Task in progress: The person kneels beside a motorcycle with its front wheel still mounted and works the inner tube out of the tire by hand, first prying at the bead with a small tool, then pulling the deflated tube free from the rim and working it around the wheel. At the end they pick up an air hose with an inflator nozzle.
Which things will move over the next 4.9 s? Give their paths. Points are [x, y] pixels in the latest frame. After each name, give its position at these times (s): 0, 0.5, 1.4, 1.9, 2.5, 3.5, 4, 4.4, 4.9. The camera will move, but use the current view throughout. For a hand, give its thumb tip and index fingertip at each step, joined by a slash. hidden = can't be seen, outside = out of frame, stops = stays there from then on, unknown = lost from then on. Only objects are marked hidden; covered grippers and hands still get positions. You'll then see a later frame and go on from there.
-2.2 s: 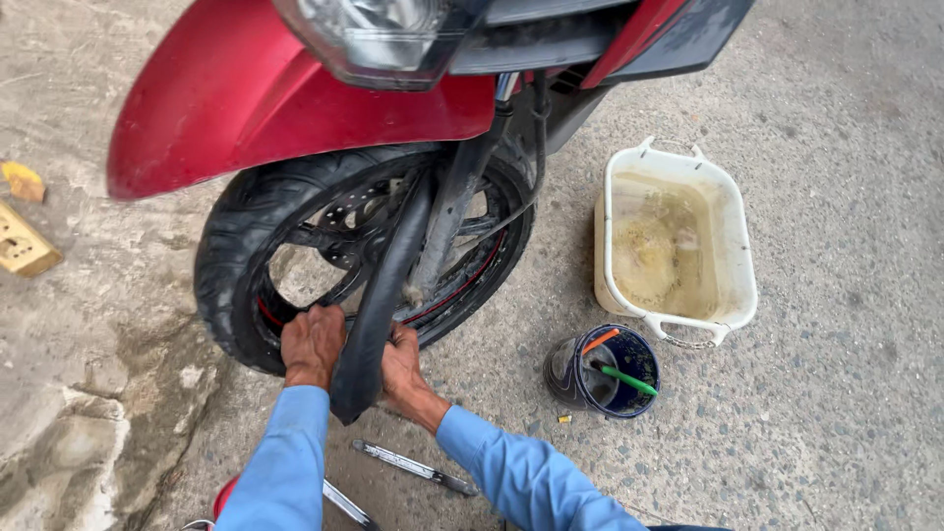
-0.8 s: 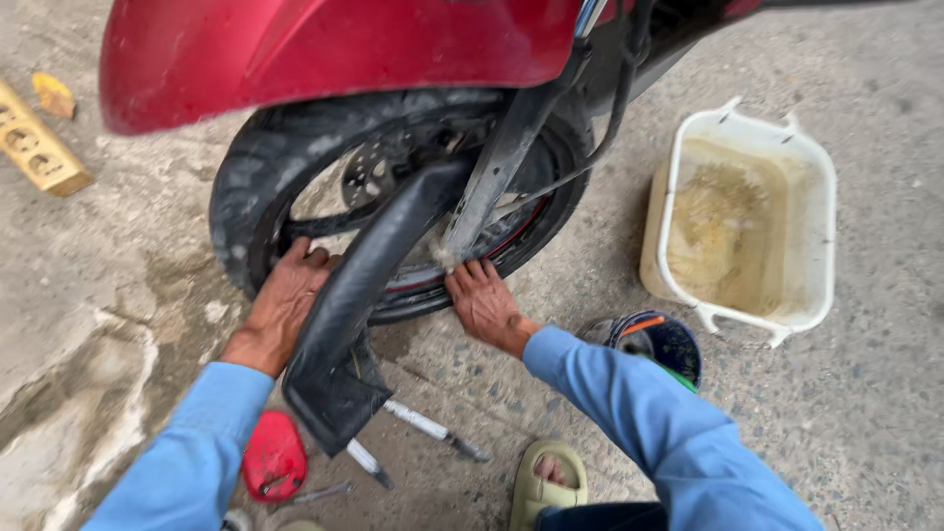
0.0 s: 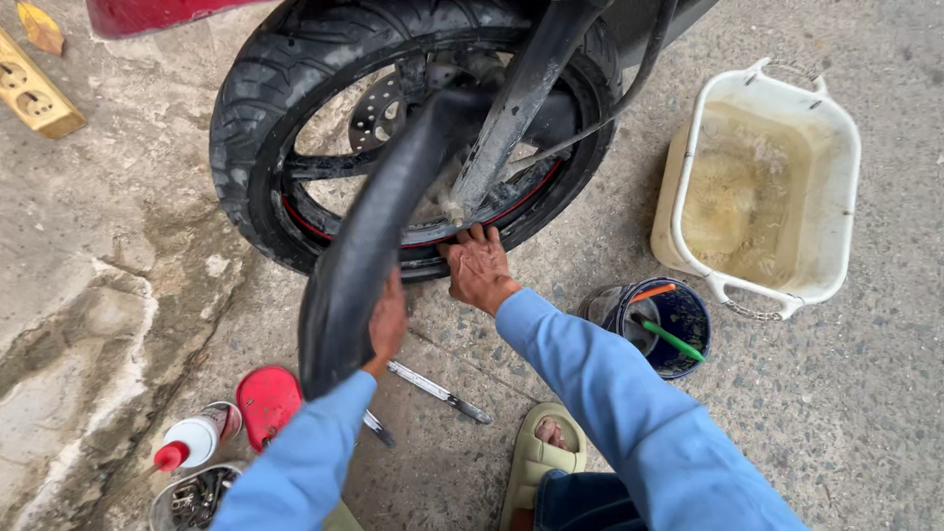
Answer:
black rubber inner tube: [376, 214] [386, 209] [406, 208] [390, 223] [401, 213] [402, 225] [409, 219] [408, 218] [416, 223]
left hand: [402, 279]/[383, 262] [372, 250]/[376, 244] [372, 249]/[376, 244] [381, 264]/[385, 264] [340, 247]/[344, 248] [354, 245]/[360, 240] [380, 265]/[387, 255] [374, 265]/[381, 249] [379, 258]/[381, 234]
right hand: [456, 281]/[445, 251] [455, 279]/[448, 259] [448, 276]/[443, 252] [447, 294]/[425, 251] [437, 304]/[415, 258] [435, 293]/[438, 243] [429, 288]/[430, 251] [438, 297]/[438, 252] [399, 302]/[395, 258]

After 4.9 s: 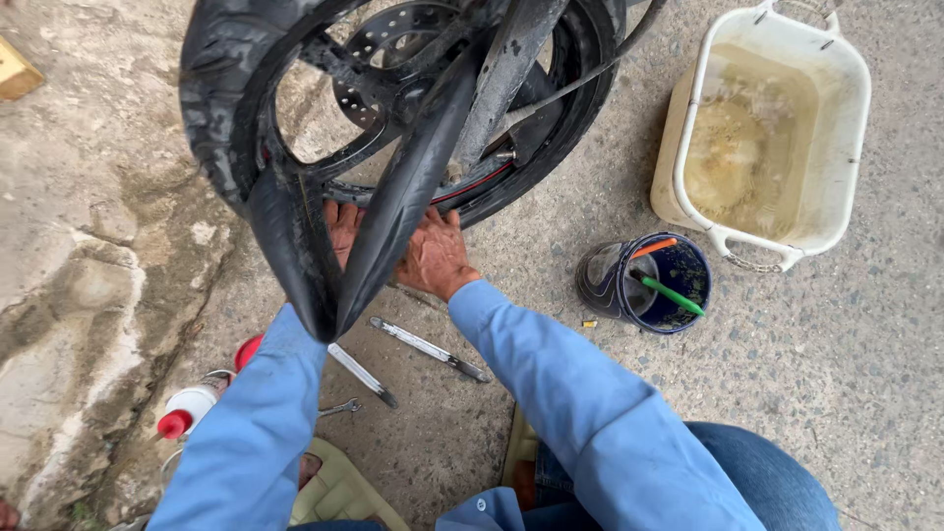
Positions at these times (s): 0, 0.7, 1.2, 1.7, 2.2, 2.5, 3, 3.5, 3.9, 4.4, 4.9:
black rubber inner tube: [413, 174] [444, 170] [406, 171] [391, 160] [412, 177] [425, 173] [443, 181] [438, 169] [461, 152] [465, 162] [461, 163]
motorcycle front wheel with black tire: [401, 89] [401, 92] [382, 96] [388, 88] [397, 99] [407, 89] [418, 102] [420, 90] [418, 89] [411, 101] [417, 96]
left hand: [373, 219]/[374, 195] [369, 248]/[369, 232] [385, 240]/[380, 223] [388, 243]/[391, 212] [415, 259]/[405, 212] [416, 236]/[408, 210] [421, 229]/[398, 190] [405, 244]/[395, 212] [367, 238]/[363, 219] [407, 238]/[400, 211] [420, 240]/[408, 216]
right hand: [396, 264]/[390, 220] [446, 253]/[442, 207] [430, 258]/[432, 212] [422, 257]/[434, 223] [428, 253]/[424, 216] [417, 252]/[421, 226] [410, 258]/[410, 220] [396, 256]/[393, 229] [421, 256]/[411, 215] [423, 245]/[424, 205] [451, 234]/[438, 201]

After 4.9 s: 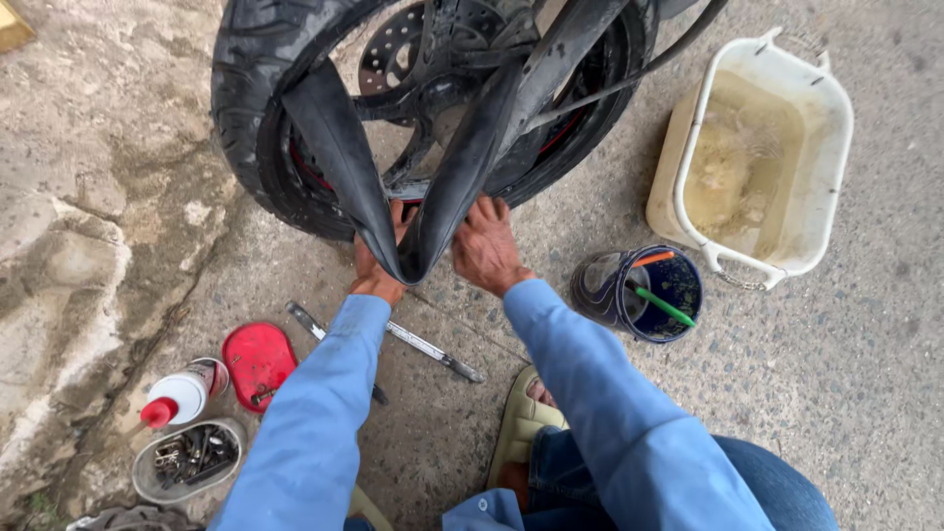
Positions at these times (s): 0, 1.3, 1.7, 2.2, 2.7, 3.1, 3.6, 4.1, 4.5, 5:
black rubber inner tube: [465, 162] [483, 156] [517, 163] [489, 123] [509, 110] [504, 98] [485, 161] [485, 179] [465, 172] [488, 256]
motorcycle front wheel with black tire: [431, 91] [438, 81] [434, 100] [444, 86] [442, 95] [430, 87] [454, 87] [448, 92] [443, 89] [424, 76]
left hand: [421, 236]/[410, 211] [431, 232]/[431, 218] [413, 248]/[413, 227] [309, 131]/[210, 60] [323, 120]/[232, 50] [327, 109]/[226, 21] [297, 234]/[311, 191] [331, 246]/[353, 208] [351, 263]/[362, 230] [338, 219]/[357, 193]
right hand: [455, 232]/[444, 198] [587, 230]/[604, 222] [468, 276]/[469, 207] [444, 149]/[402, 128] [486, 146]/[486, 158] [444, 188]/[440, 168] [343, 219]/[345, 192] [410, 202]/[415, 191] [429, 221]/[416, 208] [582, 266]/[574, 272]

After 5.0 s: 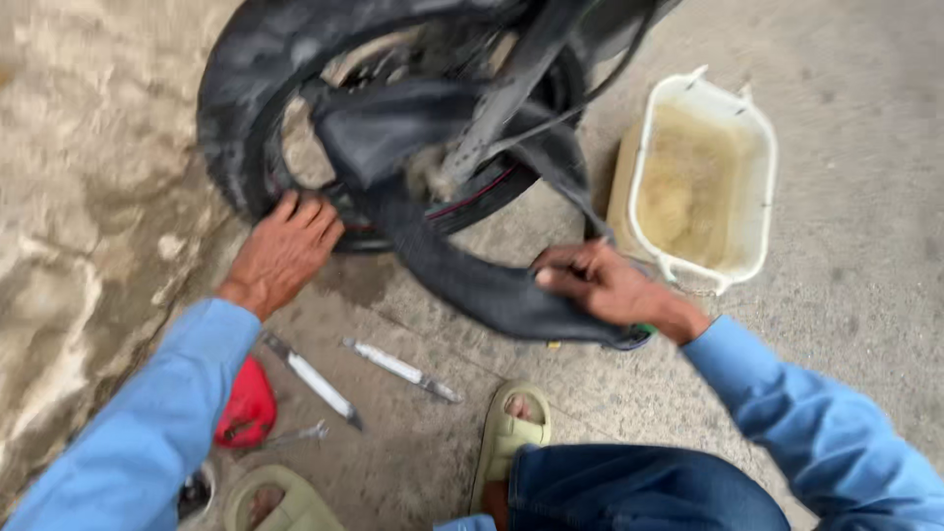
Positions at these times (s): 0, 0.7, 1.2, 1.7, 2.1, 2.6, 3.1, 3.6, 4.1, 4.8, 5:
black rubber inner tube: [457, 273] [428, 346] [478, 339] [424, 318] [421, 310] [422, 321] [437, 338] [433, 362] [455, 246] stops
motorcycle front wheel with black tire: [391, 111] [404, 123] [404, 123] [404, 123] [404, 123] [404, 123] [404, 123] [404, 123] [412, 105] [413, 110] [411, 116]
left hand: [313, 247]/[331, 222] [348, 296]/[343, 260] [446, 352]/[455, 297] [371, 298]/[380, 285] [371, 308]/[370, 307] [378, 323]/[379, 315] [445, 364]/[425, 334] [390, 317]/[397, 299] [307, 257]/[326, 219] [326, 257]/[327, 250] [305, 265]/[323, 241]
right hand: [543, 277]/[538, 284] [463, 334]/[459, 330] [454, 317]/[442, 306] [457, 372]/[449, 291] [459, 328]/[460, 317] [461, 335]/[449, 317] [460, 335]/[460, 330] [483, 328]/[464, 314] [392, 281]/[390, 229] [393, 273]/[401, 241] [400, 277]/[407, 259]

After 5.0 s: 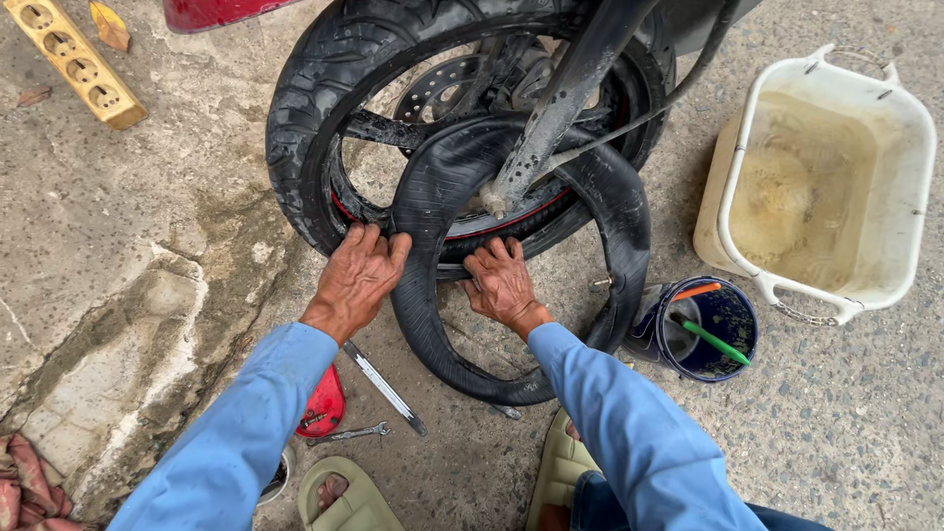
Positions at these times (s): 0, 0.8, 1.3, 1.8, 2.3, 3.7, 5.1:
black rubber inner tube: [519, 258] [512, 256] [499, 257] [483, 254] [481, 255] [465, 252] [451, 253]
left hand: [371, 273]/[388, 251] [453, 285]/[449, 260] [433, 280]/[427, 265] [415, 253]/[401, 236] [425, 280]/[422, 270] [412, 276]/[416, 258] [426, 286]/[429, 257]
right hand: [464, 285]/[471, 268] [467, 283]/[464, 267] [451, 290]/[434, 274] [494, 273]/[498, 253] [441, 292]/[427, 264] [508, 272]/[502, 249] [458, 284]/[465, 271]

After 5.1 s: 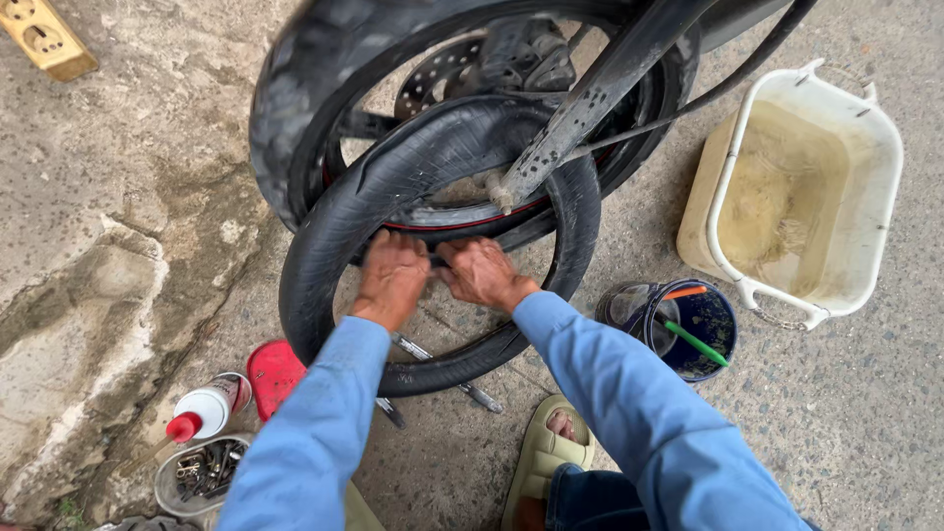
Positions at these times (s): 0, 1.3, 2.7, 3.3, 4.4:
left hand: [410, 275]/[414, 246] [382, 263]/[385, 252] [384, 252]/[386, 235] [380, 265]/[382, 245] [380, 267]/[378, 233]
right hand: [444, 275]/[451, 261] [404, 287]/[404, 262] [482, 269]/[486, 241] [396, 279]/[389, 244] [402, 278]/[390, 244]

